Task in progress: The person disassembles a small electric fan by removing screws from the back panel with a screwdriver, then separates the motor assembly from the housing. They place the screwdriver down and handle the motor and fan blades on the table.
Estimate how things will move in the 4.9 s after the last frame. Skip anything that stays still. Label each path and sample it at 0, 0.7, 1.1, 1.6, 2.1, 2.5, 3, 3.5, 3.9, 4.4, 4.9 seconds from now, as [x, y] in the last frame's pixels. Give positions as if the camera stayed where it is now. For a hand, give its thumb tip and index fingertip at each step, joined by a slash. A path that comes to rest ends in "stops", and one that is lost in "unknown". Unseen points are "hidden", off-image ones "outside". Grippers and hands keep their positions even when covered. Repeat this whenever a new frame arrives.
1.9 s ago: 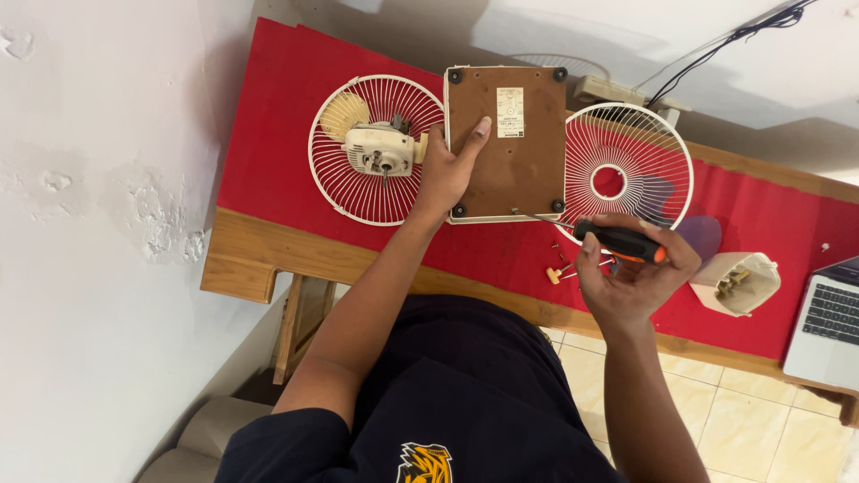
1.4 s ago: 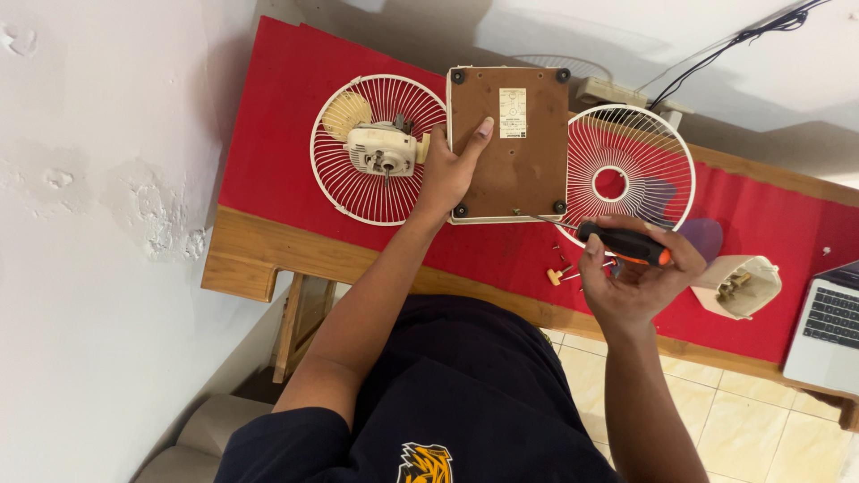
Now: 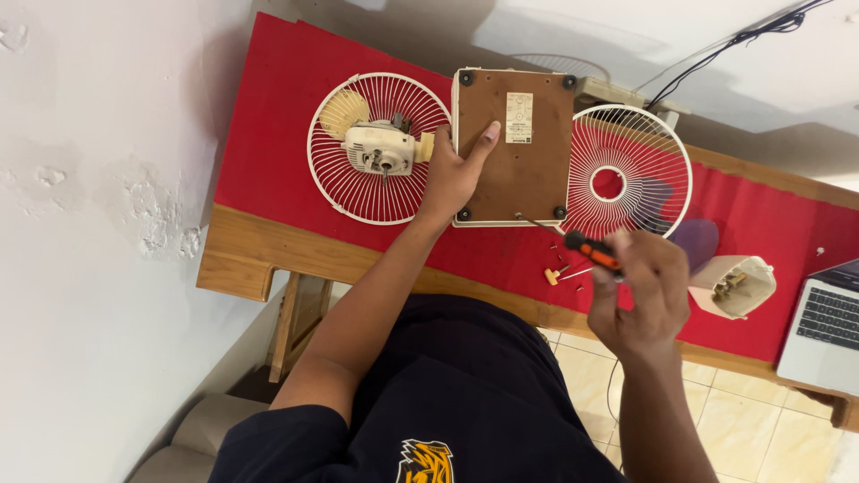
right hand: [594, 258]/[623, 236] [594, 270]/[616, 237] [603, 269]/[628, 228] [599, 269]/[609, 237] [579, 272]/[600, 246] [576, 262]/[602, 235] [605, 269]/[641, 224] [604, 264]/[625, 230] [597, 259]/[634, 214] [597, 261]/[627, 223] [577, 262]/[604, 223]

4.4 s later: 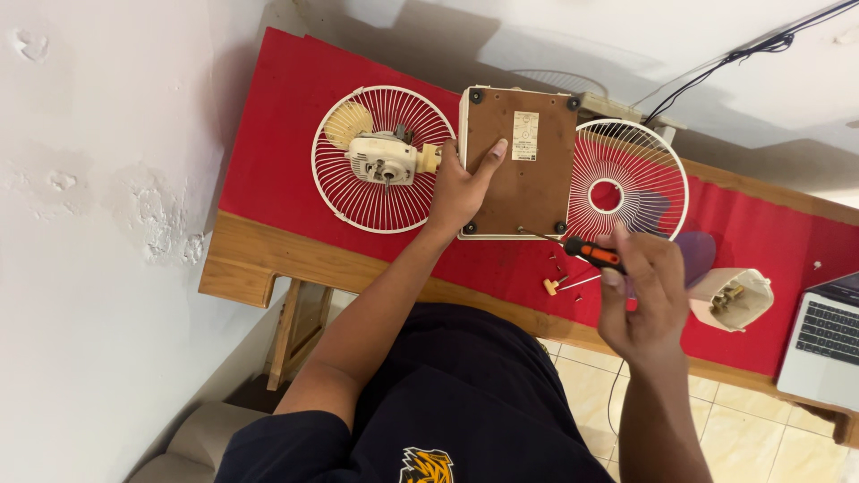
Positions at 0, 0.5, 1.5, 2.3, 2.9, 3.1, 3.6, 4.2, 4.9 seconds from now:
right hand: [597, 271]/[626, 234] [577, 271]/[603, 234] [557, 272]/[590, 235] [562, 269]/[588, 230] [569, 264]/[602, 227] [591, 268]/[612, 229] [590, 263]/[611, 227] [568, 260]/[607, 234] [564, 275]/[595, 243]

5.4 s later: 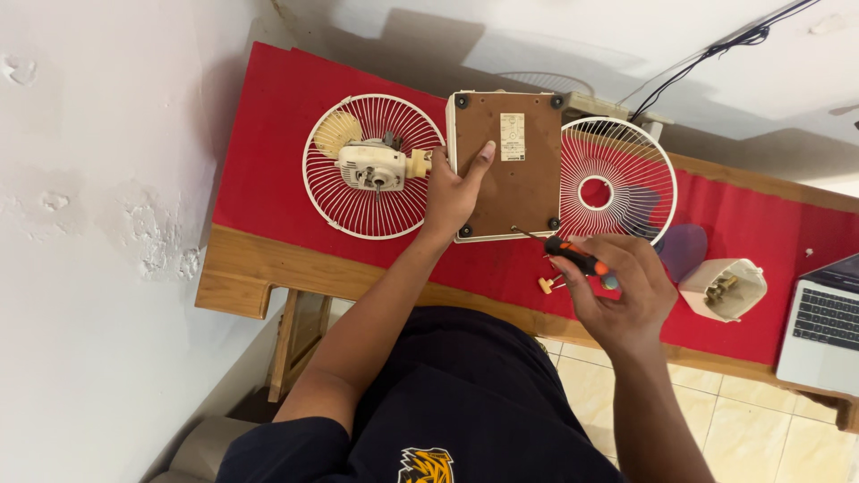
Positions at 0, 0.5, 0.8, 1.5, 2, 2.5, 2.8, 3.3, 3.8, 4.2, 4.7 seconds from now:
black and orange screwdriver: [565, 251] [566, 247] [575, 252] [664, 273] [575, 282] [603, 304] [599, 301] [593, 239] [547, 203] [536, 200] [545, 171]
small screw: [574, 295] [574, 295] [574, 295] [574, 295] [578, 298] [580, 300] [577, 294] [553, 224] [509, 190] [506, 191] [505, 184]
right hand: [557, 259]/[585, 237] [567, 254]/[585, 236] [561, 242]/[587, 243] [696, 244]/[687, 255] [567, 275]/[570, 273] [580, 299]/[594, 294] [579, 291]/[589, 291] [558, 225]/[567, 214] [515, 195]/[523, 184] [510, 192]/[519, 189] [504, 189]/[528, 177]

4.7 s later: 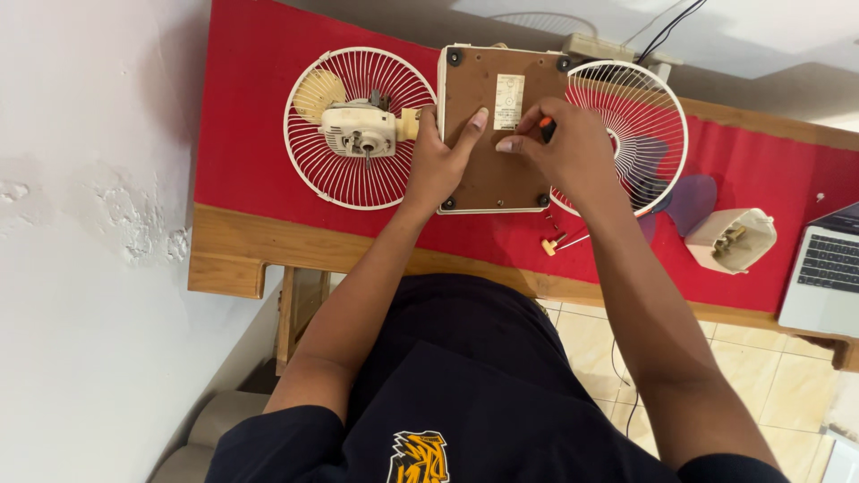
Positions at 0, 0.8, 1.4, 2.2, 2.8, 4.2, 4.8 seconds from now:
black and orange screwdriver: [546, 127] [602, 130] [598, 151] [587, 156] [553, 145] [555, 139] [558, 139]
right hand: [501, 149]/[527, 135] [550, 129]/[584, 146] [577, 157]/[630, 141] [562, 161]/[609, 142] [561, 155]/[561, 110] [571, 154]/[570, 97] [574, 159]/[583, 90]

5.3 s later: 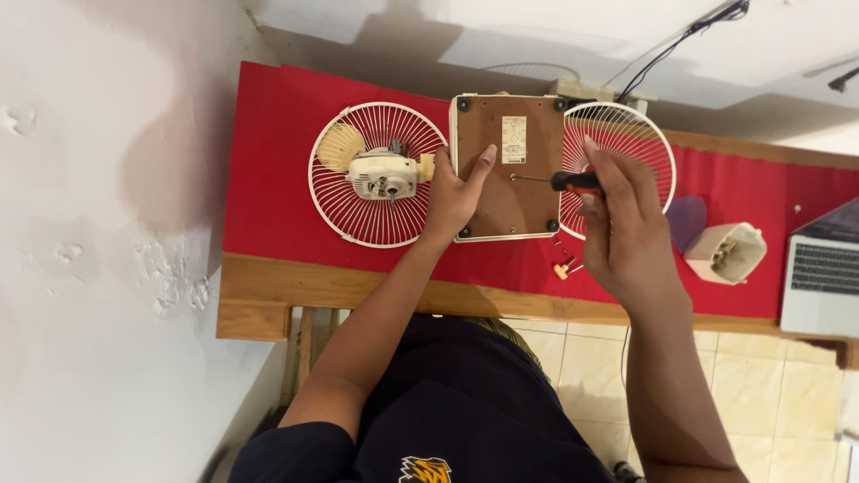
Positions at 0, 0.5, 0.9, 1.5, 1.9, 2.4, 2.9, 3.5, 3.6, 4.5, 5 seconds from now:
black and orange screwdriver: [568, 181] [576, 196] [564, 189] [567, 172] [556, 183] [555, 183] [555, 194] [558, 190] [562, 186] stops
small screw: [513, 177] [535, 182] [534, 172] [529, 173] [520, 185] [517, 194] [518, 192] [521, 192] [524, 192] stops
left hand: [492, 151]/[474, 150] [503, 156]/[477, 153] [493, 151]/[470, 152] [482, 153]/[460, 153] [484, 157]/[462, 154] [484, 160]/[442, 132] [486, 154]/[484, 116] [494, 154]/[490, 113] stops
right hand: [575, 190]/[594, 152] [579, 212]/[603, 155] [547, 208]/[560, 161] [571, 196]/[579, 152] [552, 192]/[561, 155] [573, 181]/[574, 158] [567, 203]/[570, 185] [568, 192]/[565, 170] [564, 186]/[566, 158] [568, 201]/[575, 151] [577, 190]/[581, 147]

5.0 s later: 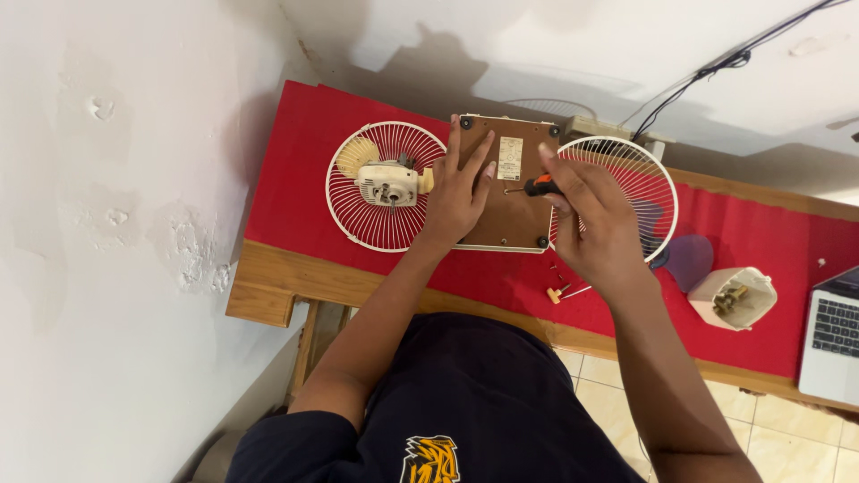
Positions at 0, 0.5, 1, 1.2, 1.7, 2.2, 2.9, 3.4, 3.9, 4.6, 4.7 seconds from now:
black and orange screwdriver: [540, 186] [545, 182] [542, 183] [558, 185] [572, 192] [597, 215] [575, 273] [585, 272] [572, 165] [567, 157] [570, 153]
small screw: [560, 276] [560, 276] [560, 276] [560, 276] [560, 276] [560, 276] [566, 265] [569, 259] [542, 158] [532, 148] [535, 146]
left hand: [493, 169]/[493, 132] [490, 167]/[490, 131] [485, 163]/[484, 127] [493, 169]/[495, 132] [490, 167]/[490, 128] [491, 173]/[491, 135] [486, 183]/[488, 149] [484, 186]/[488, 151] stops
right hand: [553, 195]/[551, 152] [559, 191]/[562, 157] [554, 199]/[551, 164] [545, 185]/[565, 166] [556, 175]/[601, 186] [577, 183]/[601, 182] [561, 269]/[571, 270] [567, 258]/[575, 261] [546, 158]/[556, 151] [536, 150]/[547, 145] [538, 148]/[547, 143]

